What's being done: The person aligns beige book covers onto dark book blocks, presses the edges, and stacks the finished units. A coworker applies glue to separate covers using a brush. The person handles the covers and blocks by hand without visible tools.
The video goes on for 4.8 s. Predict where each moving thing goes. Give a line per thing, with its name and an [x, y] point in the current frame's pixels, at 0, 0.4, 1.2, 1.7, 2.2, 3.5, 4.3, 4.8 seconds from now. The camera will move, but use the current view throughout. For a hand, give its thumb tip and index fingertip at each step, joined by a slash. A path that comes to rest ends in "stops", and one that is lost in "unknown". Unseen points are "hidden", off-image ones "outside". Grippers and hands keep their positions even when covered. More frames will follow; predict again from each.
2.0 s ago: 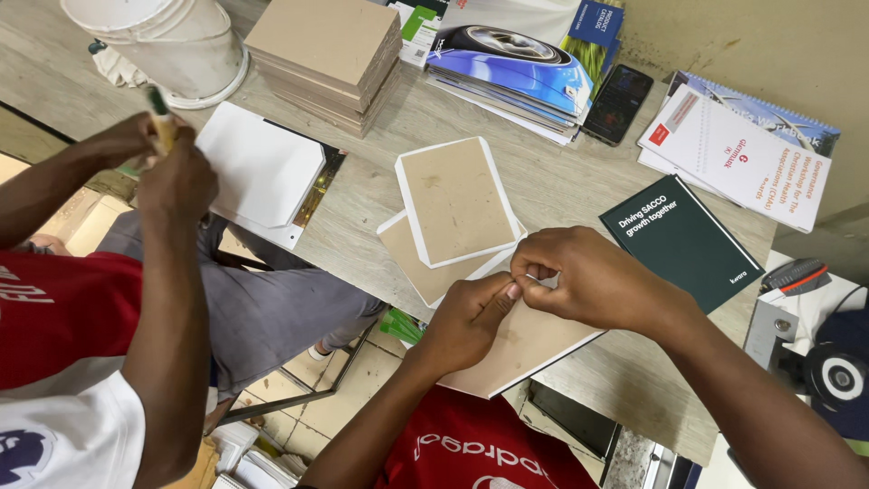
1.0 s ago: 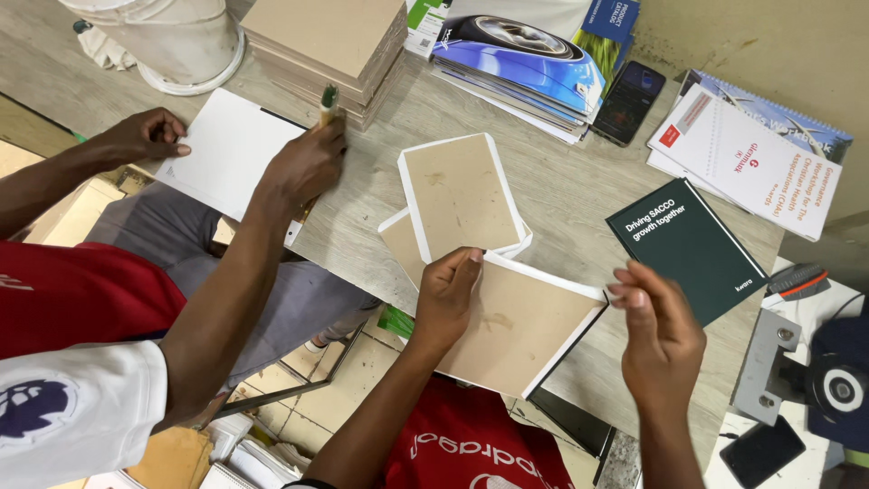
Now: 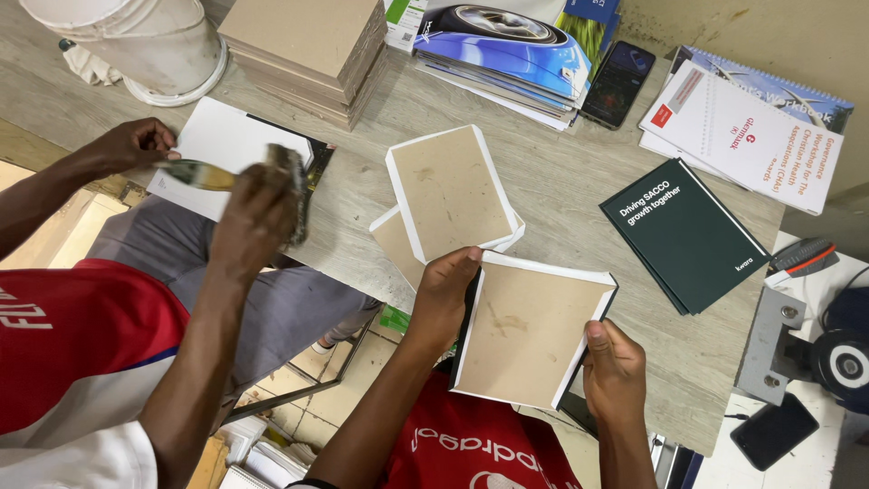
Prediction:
beige cover board with dark green folded edges: [530, 333] [521, 336] [521, 340] [529, 352] [536, 354] [537, 363] [542, 358] [542, 350]
left hand: [477, 248]/[498, 268] [466, 249]/[450, 288] [468, 260]/[482, 278] [504, 267]/[510, 285] [525, 306]/[516, 273] [539, 308]/[555, 286] [538, 316]/[552, 292] [539, 323]/[545, 289]
right hand: [592, 324]/[601, 364] [579, 327]/[595, 367] [612, 307]/[589, 297] [598, 302]/[590, 296] [581, 308]/[588, 295] [563, 306]/[564, 299] [583, 306]/[609, 311] [585, 294]/[599, 300]

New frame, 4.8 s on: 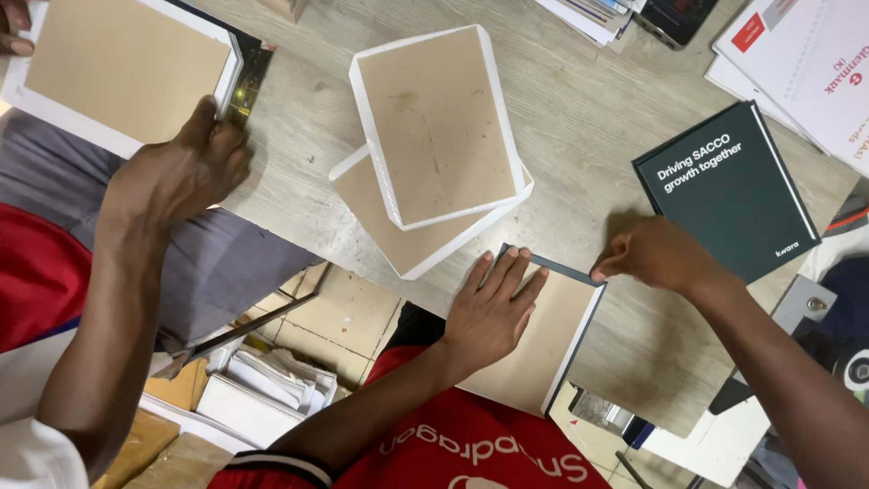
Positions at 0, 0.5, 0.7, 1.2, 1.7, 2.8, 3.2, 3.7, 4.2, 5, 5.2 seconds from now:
beige cover board with dark green folded edges: [532, 337] [537, 336] [535, 339] [536, 338] [530, 334] [582, 327] [564, 329] [541, 278] [562, 375] [587, 435] [577, 433]
left hand: [532, 306]/[546, 270] [534, 306]/[527, 271] [533, 306]/[527, 272] [532, 302]/[526, 269] [530, 304]/[523, 272] [515, 335]/[499, 241] [502, 276]/[495, 222] [450, 251]/[460, 226] [495, 331]/[479, 236] [576, 354]/[583, 358] [589, 346]/[574, 338]
right hand: [591, 275]/[605, 281] [532, 254]/[552, 263] [534, 260]/[552, 273] [503, 247]/[523, 257] [568, 264]/[585, 277] [674, 415]/[655, 414] [647, 387]/[627, 373] [711, 380]/[737, 328] [632, 333]/[629, 365] [591, 374]/[576, 372] [589, 364]/[575, 367]

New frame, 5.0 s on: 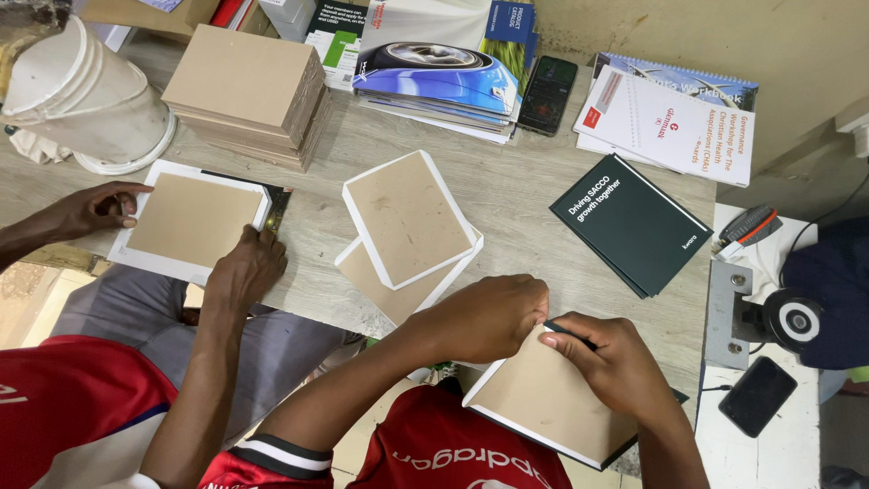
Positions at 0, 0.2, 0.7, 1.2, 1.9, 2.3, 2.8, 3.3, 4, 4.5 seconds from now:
beige cover board with dark green folded edges: [557, 387] [551, 390] [558, 399] [558, 404] [528, 365] [514, 347] [502, 351] [488, 356] [476, 345] [511, 366]
left hand: [526, 320]/[534, 325] [534, 314]/[526, 315] [539, 313]/[535, 328] [542, 315]/[531, 332] [476, 302]/[488, 281] [485, 317]/[479, 345] [496, 315]/[486, 343] [482, 305]/[484, 330] [457, 291]/[480, 293] [474, 293]/[486, 287]
right hand: [546, 339]/[540, 346] [543, 332]/[538, 343] [546, 337]/[554, 357] [547, 342]/[557, 363] [586, 331]/[570, 329] [574, 313]/[562, 290] [499, 313]/[497, 312] [497, 302]/[500, 306] [476, 293]/[474, 292] [523, 313]/[519, 298]

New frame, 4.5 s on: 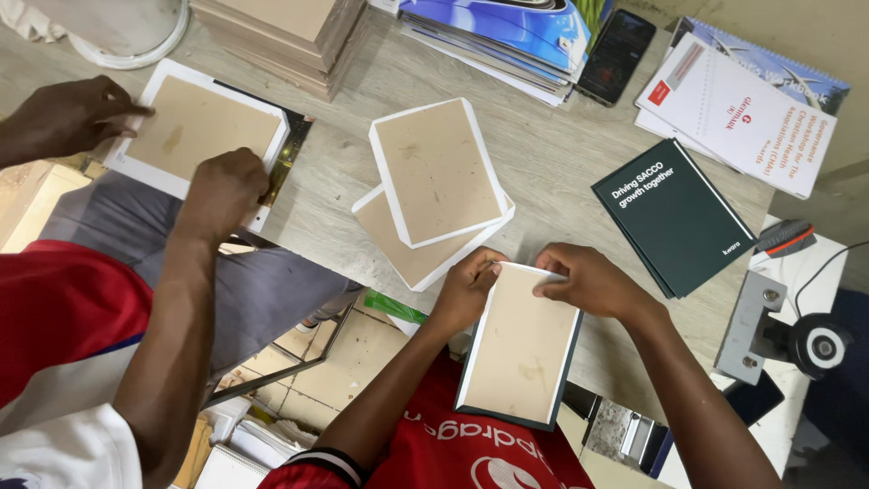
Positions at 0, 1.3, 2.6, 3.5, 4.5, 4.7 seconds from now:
beige cover board with dark green folded edges: [521, 345] [519, 320] [471, 331] [515, 307] [520, 336] [518, 337]
left hand: [495, 264]/[509, 260] [529, 272]/[530, 269] [487, 262]/[487, 284] [462, 242]/[469, 256] [510, 293]/[506, 264] [515, 293]/[519, 274]
right hand: [544, 294]/[541, 277] [537, 266]/[545, 268] [508, 282]/[492, 267] [565, 320]/[579, 341] [550, 298]/[562, 281] [547, 294]/[558, 279]

